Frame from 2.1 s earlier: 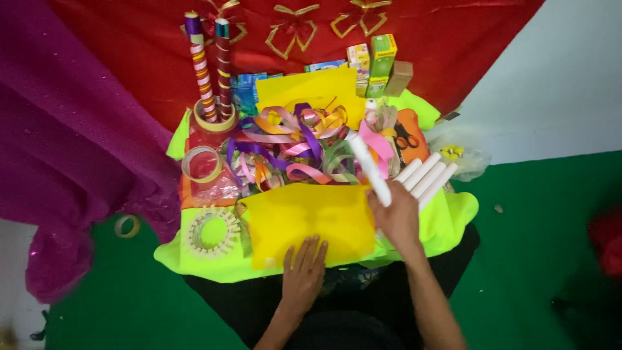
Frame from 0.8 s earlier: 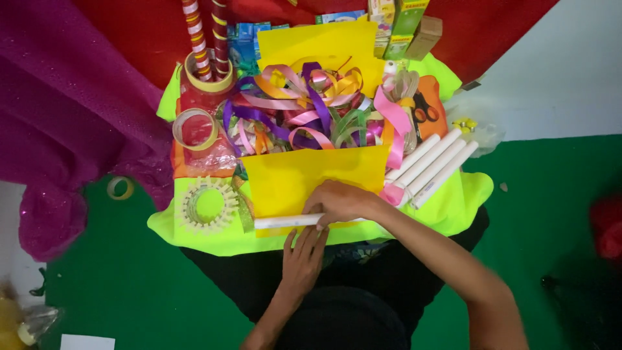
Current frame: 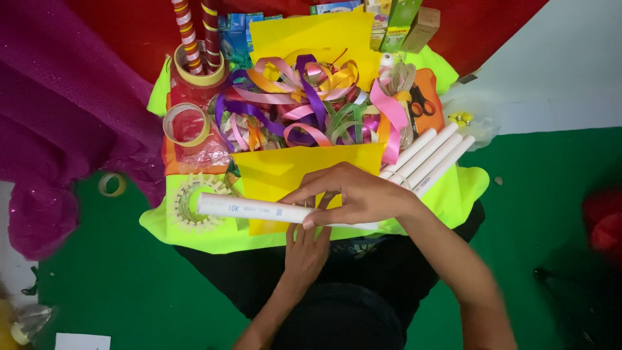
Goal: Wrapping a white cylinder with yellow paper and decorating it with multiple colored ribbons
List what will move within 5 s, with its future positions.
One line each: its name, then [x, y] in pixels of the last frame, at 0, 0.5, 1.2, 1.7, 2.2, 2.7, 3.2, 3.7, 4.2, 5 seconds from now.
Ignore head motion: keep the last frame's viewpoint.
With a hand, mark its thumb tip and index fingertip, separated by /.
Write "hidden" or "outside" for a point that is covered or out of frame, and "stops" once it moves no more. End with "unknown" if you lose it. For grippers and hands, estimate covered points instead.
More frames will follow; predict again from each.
white cylinder: [296, 215] [313, 216] [318, 215] [321, 215] stops
yellow wrapping paper: [306, 182] [306, 182] [306, 182] [306, 182] [306, 182] [306, 182] [306, 182] [330, 188] stops
left hand: [325, 234]/[331, 221] [320, 233]/[327, 220] [320, 231]/[324, 220] [317, 229]/[321, 223] [312, 229]/[313, 229] [314, 231]/[314, 229] [316, 227]/[312, 229] [316, 225]/[314, 225] [320, 224]/[319, 220] [318, 222]/[318, 220]
right hand: [304, 224]/[279, 204] [308, 221]/[295, 210] [308, 222]/[292, 211] [312, 225]/[294, 214] [313, 227]/[296, 216] [314, 226]/[300, 217] [353, 223]/[353, 210] [381, 231]/[390, 216] [378, 219]/[381, 223] [376, 217]/[383, 219]

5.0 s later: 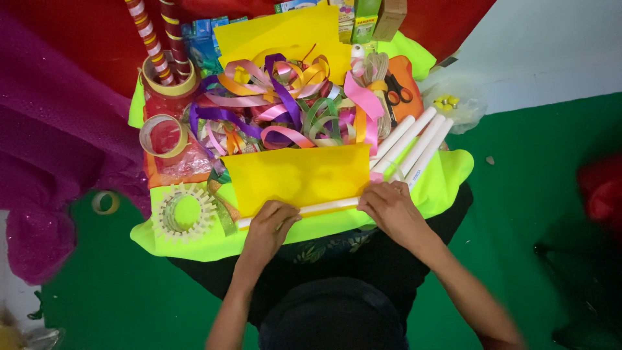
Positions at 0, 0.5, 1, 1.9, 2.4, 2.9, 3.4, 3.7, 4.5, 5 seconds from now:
left hand: [300, 216]/[300, 214] [298, 217]/[301, 216] [295, 215]/[300, 216] [351, 199]/[345, 200] [334, 201]/[328, 202] [323, 212]/[308, 206] [314, 206]/[305, 206] [314, 205]/[305, 207] [304, 212]/[299, 207] [277, 208]/[279, 211]
right hand: [358, 206]/[365, 207] [359, 206]/[366, 206] [361, 202]/[362, 202] [356, 205]/[356, 200] [357, 201]/[363, 201] [357, 202]/[362, 204] [357, 202]/[363, 204] [342, 208]/[339, 198] [313, 205]/[320, 209] [316, 207]/[320, 208]

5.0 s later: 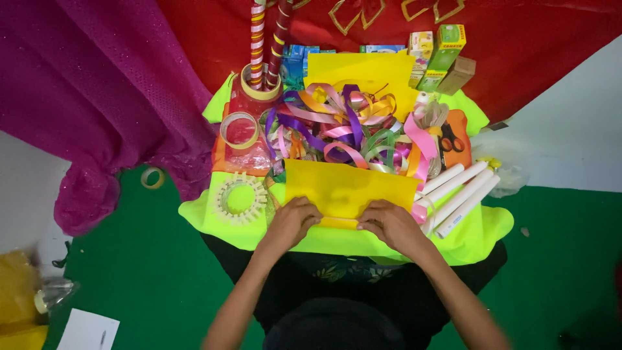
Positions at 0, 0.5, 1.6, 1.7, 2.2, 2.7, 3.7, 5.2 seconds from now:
yellow wrapping paper: [350, 195] [351, 197] [351, 199] [353, 200] [357, 211] [363, 222] [359, 218] [353, 205]
left hand: [320, 217]/[320, 220] [319, 217]/[319, 217] [351, 170]/[350, 166] [350, 171]/[350, 171] [355, 191]/[358, 190] [348, 209]/[339, 215] [347, 212]/[342, 219] [348, 207]/[353, 207]
right hand: [358, 224]/[361, 227] [351, 237]/[341, 229] [346, 231]/[340, 221] [345, 230]/[340, 220] [345, 227]/[341, 216] [345, 226]/[342, 215] [344, 221]/[346, 219] [350, 211]/[351, 212]

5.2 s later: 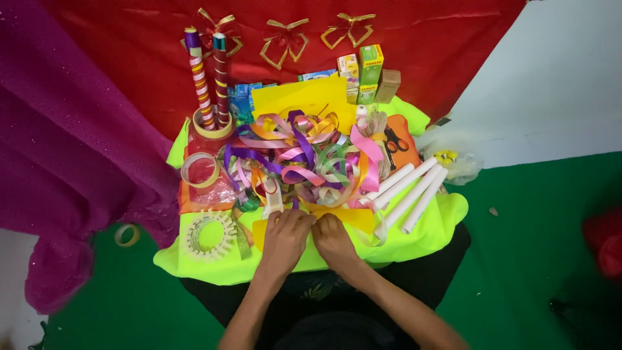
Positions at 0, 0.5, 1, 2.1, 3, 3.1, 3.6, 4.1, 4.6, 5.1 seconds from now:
yellow wrapping paper: [317, 218] [314, 233] [308, 222] [310, 217] [306, 234] [305, 232] [304, 227] [305, 224] stops
left hand: [310, 220]/[315, 219] [308, 221]/[313, 222] [310, 201]/[308, 202] [307, 199]/[307, 197] [300, 216]/[300, 216] stops
right hand: [318, 225]/[318, 225] [317, 244]/[311, 233] [322, 240]/[309, 233] [313, 230]/[309, 221] [315, 249]/[305, 241] [316, 249]/[305, 241] [312, 244]/[304, 232] [314, 234]/[306, 225] [312, 226]/[305, 220] [316, 227]/[306, 221]

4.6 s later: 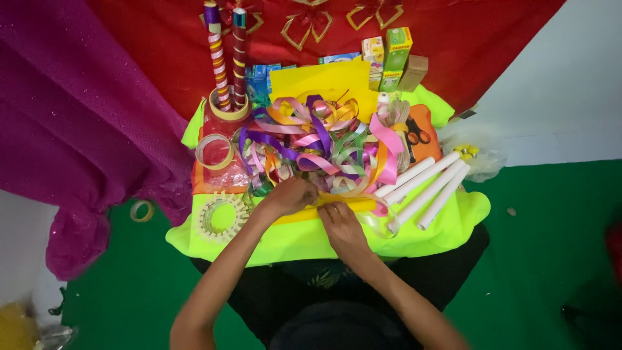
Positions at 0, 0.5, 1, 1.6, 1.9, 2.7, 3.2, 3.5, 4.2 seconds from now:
yellow wrapping paper: [317, 208] [318, 208] [319, 207] [315, 211] [315, 214] [303, 222] [279, 235] [273, 238] [265, 239]
white cylinder: [444, 196] [444, 196] [444, 196] [444, 196] [444, 196] [428, 205] [420, 211] [427, 206] [427, 206]
cream ribbon: [382, 225] [382, 225] [382, 225] [382, 225] [382, 225] [382, 225] [382, 225] [382, 225] [394, 184]
left hand: [314, 201]/[316, 202] [313, 201]/[314, 202] [314, 203]/[314, 203] [313, 208]/[312, 206] [309, 218]/[314, 209] [286, 232]/[300, 221] [276, 247]/[276, 229] [268, 250]/[271, 235] [262, 253]/[258, 239]
right hand: [326, 215]/[319, 209] [330, 216]/[320, 210] [325, 216]/[322, 209] [322, 216]/[320, 214] [323, 217]/[320, 213] [413, 225]/[427, 208] [410, 231]/[422, 211] [384, 238]/[389, 218] [386, 196]/[399, 185]

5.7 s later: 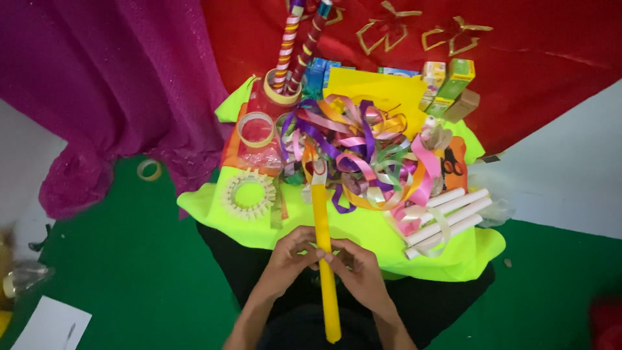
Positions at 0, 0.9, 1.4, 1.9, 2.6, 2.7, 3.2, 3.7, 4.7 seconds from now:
yellow wrapping paper: [325, 258] [317, 249] [298, 250] [228, 243] [233, 240] [234, 240] [244, 242] [304, 261] [312, 263]
left hand: [324, 251]/[325, 237] [320, 251]/[319, 235] [307, 255]/[308, 244] [244, 248]/[238, 235] [248, 246]/[243, 231] [249, 245]/[245, 231] [255, 246]/[253, 234] [315, 268]/[311, 263] [323, 273]/[317, 264]
right hand: [324, 257]/[320, 243] [325, 263]/[322, 258] [306, 266]/[307, 255] [274, 207]/[274, 209] [266, 202]/[267, 203] [268, 204]/[266, 204] [277, 208]/[277, 208] [321, 231]/[319, 230] [318, 227]/[326, 230]

